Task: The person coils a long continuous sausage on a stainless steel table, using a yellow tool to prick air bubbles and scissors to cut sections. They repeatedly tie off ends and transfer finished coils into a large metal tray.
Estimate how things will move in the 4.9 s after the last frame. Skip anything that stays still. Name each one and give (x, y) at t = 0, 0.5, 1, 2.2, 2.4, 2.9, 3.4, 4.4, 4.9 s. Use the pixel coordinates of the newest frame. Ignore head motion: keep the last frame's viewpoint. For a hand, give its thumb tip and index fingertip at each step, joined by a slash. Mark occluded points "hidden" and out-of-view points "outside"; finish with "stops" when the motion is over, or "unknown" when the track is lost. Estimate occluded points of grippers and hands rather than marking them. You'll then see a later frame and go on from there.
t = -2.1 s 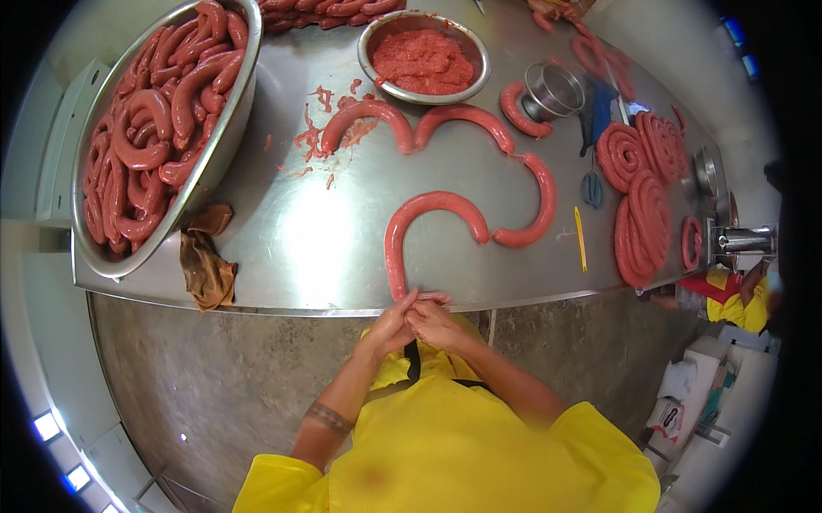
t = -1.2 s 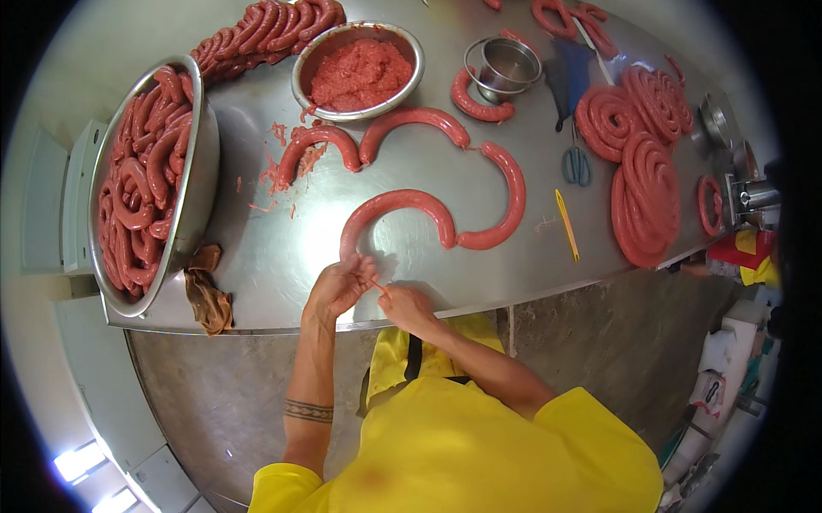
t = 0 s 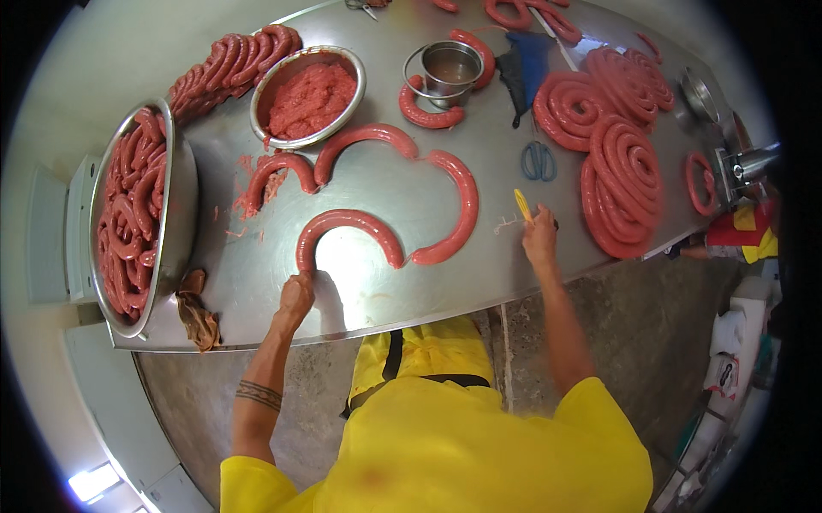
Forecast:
chain of sausage links: (353, 218) (367, 213) (368, 221) (353, 225) (351, 215) (341, 240) (339, 235) (302, 248) (316, 242)
yellow netting needle: (528, 215) (366, 371) (298, 201) (361, 149) (469, 161) (263, 285) (387, 261) (282, 262) (232, 216)
left hand: (308, 280)/(305, 285) (335, 282)/(343, 293) (335, 292)/(349, 299) (317, 288)/(317, 301) (309, 279)/(311, 292) (277, 304)/(275, 297) (292, 294)/(298, 297) (269, 303)/(269, 296) (285, 306)/(288, 311)
right hand: (530, 223)/(540, 207) (380, 375)/(374, 370) (313, 207)/(321, 211) (379, 146)/(371, 152) (505, 143)/(496, 153) (276, 296)/(269, 294) (402, 255)/(403, 255) (310, 270)/(302, 256) (273, 189)/(274, 207)

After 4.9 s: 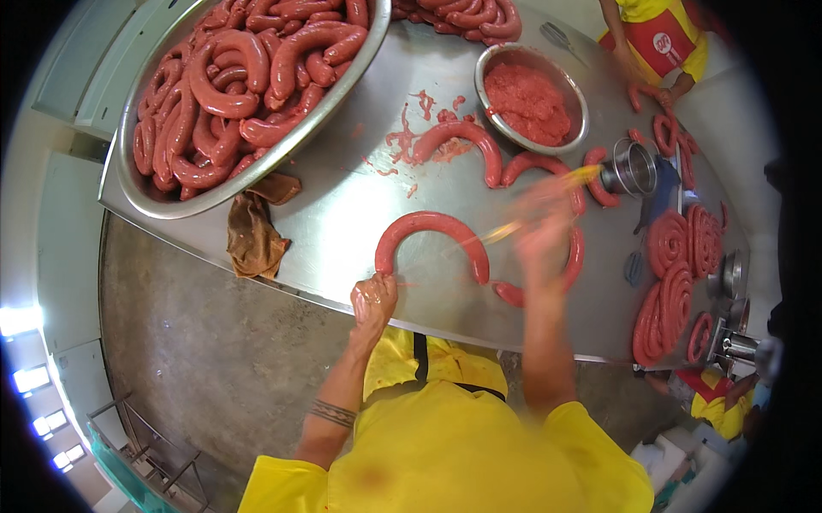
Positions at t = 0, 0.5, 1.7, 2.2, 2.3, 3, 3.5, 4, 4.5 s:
chain of sausage links: (434, 222) (459, 235) (588, 250) (465, 212) (463, 210) (473, 215) (494, 221) (494, 221) (511, 223)
yellow netting needle: (542, 204) (684, 306) (611, 323) stops
blue-handled scissors: (635, 263) (635, 263) (635, 263) (635, 263) (632, 258) (497, 340) (486, 310) (606, 274) (585, 247)
left hand: (387, 275)/(384, 280) (405, 283)/(403, 290) (543, 171)/(535, 170) (433, 237)/(411, 221) (426, 255)/(406, 239) (402, 295)/(400, 294) (421, 184)/(423, 186) (521, 214)/(510, 208) (560, 249)/(550, 229)
right hand: (526, 183)/(517, 200) (685, 277)/(681, 277) (600, 324)/(602, 319) (627, 266)/(629, 271) (623, 258)/(628, 267) (497, 324)/(484, 350) (486, 311)/(474, 333) (578, 291)/(584, 289) (578, 255)/(585, 266)

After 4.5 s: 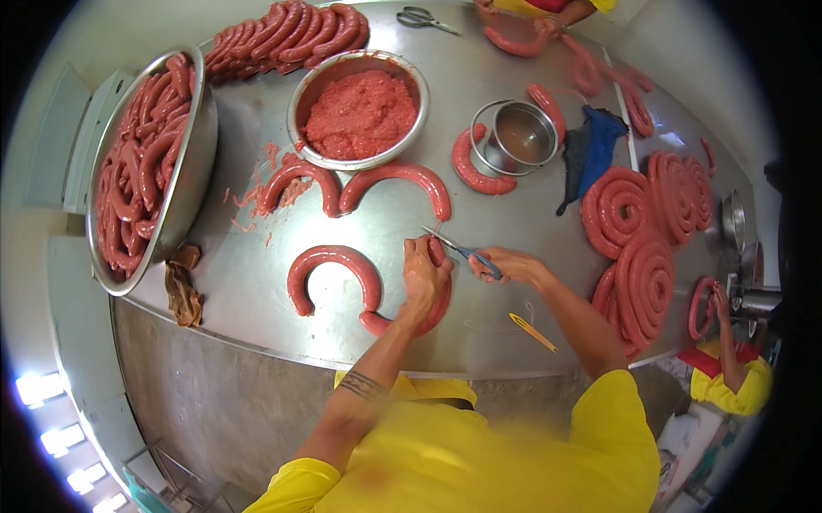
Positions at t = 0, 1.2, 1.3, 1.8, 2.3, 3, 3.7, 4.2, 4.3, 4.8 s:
chain of sausage links: (340, 254) (383, 288) (382, 296) (314, 361) (89, 152) (102, 178) hidden hidden hidden hidden
blue-handled scissors: (467, 253) (562, 255) stops
brown cloth: (184, 289) (184, 289) (184, 289) (184, 289) (184, 289) (184, 289) (188, 290) (313, 352) (380, 380) (511, 268)
left hand: (445, 260)/(429, 239) (377, 326)/(398, 304) (390, 328)/(404, 305) (295, 286)/(289, 281) unknown
right hand: (469, 262)/(485, 271) (450, 301)/(443, 291) (460, 295)/(456, 281) (382, 330)/(386, 332) (412, 317)/(413, 326) (422, 316)/(424, 331) (552, 320)/(565, 313) (483, 324)/(474, 320) (469, 320)/(434, 313) (509, 281)/(531, 250)

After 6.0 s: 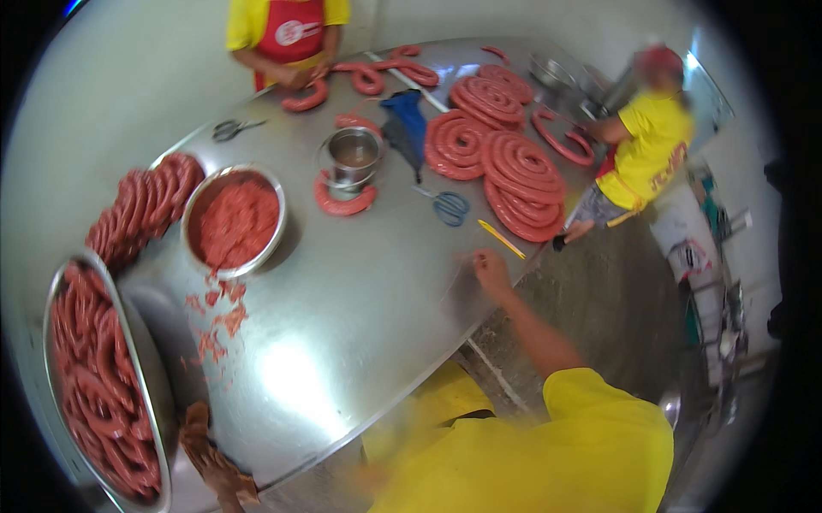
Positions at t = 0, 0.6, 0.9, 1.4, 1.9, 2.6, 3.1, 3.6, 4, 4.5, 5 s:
long coiled sausage: (523, 171) (523, 171) (523, 171) (523, 170) (524, 170) (522, 170) (385, 222) (376, 288) stops
left hand: (218, 446)/(199, 433) (322, 174)/(320, 175) (297, 174)/(291, 173) (519, 151)/(510, 131) (521, 134)/(522, 145) (515, 173)/(508, 153) (359, 275)/(354, 257) (352, 326)/(340, 305) (348, 360)/(345, 339) (340, 349)/(322, 352) (329, 363)/(328, 354)
right hand: (474, 260)/(475, 254) (511, 235)/(511, 233) (556, 221)/(552, 224) (553, 188)/(558, 192) (567, 184)/(556, 182) (559, 199)/(539, 192) (438, 243)/(405, 225) (430, 315)/(408, 296) (416, 353)/(395, 334) (341, 167)/(342, 166) (352, 300)/(337, 280)

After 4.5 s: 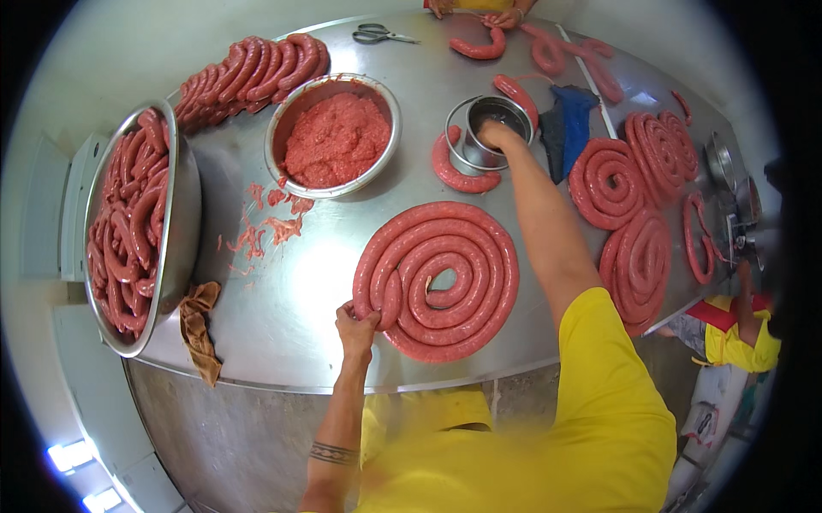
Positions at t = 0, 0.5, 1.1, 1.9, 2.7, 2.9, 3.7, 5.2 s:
brown cloth: (199, 330) (199, 330) (199, 330) (199, 330) (199, 330) (199, 330) (199, 309) (198, 331)
long coiled sausage: (437, 281) (435, 280) (424, 260) (425, 253) (424, 253) (424, 256) (428, 252) (428, 273)
left hand: (371, 312)/(355, 302) (351, 320)/(357, 309) (344, 308)/(348, 298) (366, 350)/(374, 362) (358, 317)/(369, 331) (358, 357)/(365, 374) (208, 306)/(198, 302) (356, 346)/(376, 360)
right hand: (479, 132)/(481, 130) (410, 278)/(407, 250) (380, 307)/(380, 276) (354, 327)/(350, 336) (367, 330)/(371, 338) (339, 306)/(343, 315) (377, 323)/(372, 330) (403, 359)/(407, 371)

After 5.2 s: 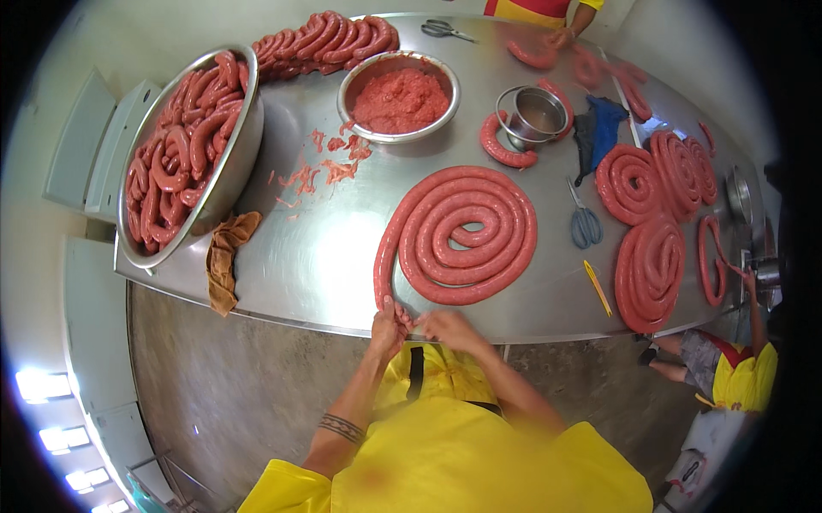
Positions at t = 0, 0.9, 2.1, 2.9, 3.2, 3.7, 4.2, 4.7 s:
yellow netting needle: (597, 287) (597, 287) (597, 287) (456, 341) (343, 305) (407, 128) (448, 320) (321, 235)
long coiled sausage: (462, 235) (460, 217) (466, 223) (467, 225) (463, 219) (452, 222) (465, 221) (465, 223)
left hand: (384, 293)/(400, 310) (399, 289)/(424, 293) (333, 235)/(332, 242) (365, 276)/(371, 290) (361, 262)/(375, 273) (374, 271)/(382, 284) (370, 264)/(367, 266) (349, 252)/(359, 258)
right hand: (427, 311)/(428, 326) (407, 296)/(406, 308) (359, 290)/(365, 279) (472, 345)/(474, 343) (355, 317)/(360, 315) (427, 147)/(429, 152) (468, 311)/(465, 301) (324, 245)/(326, 242)

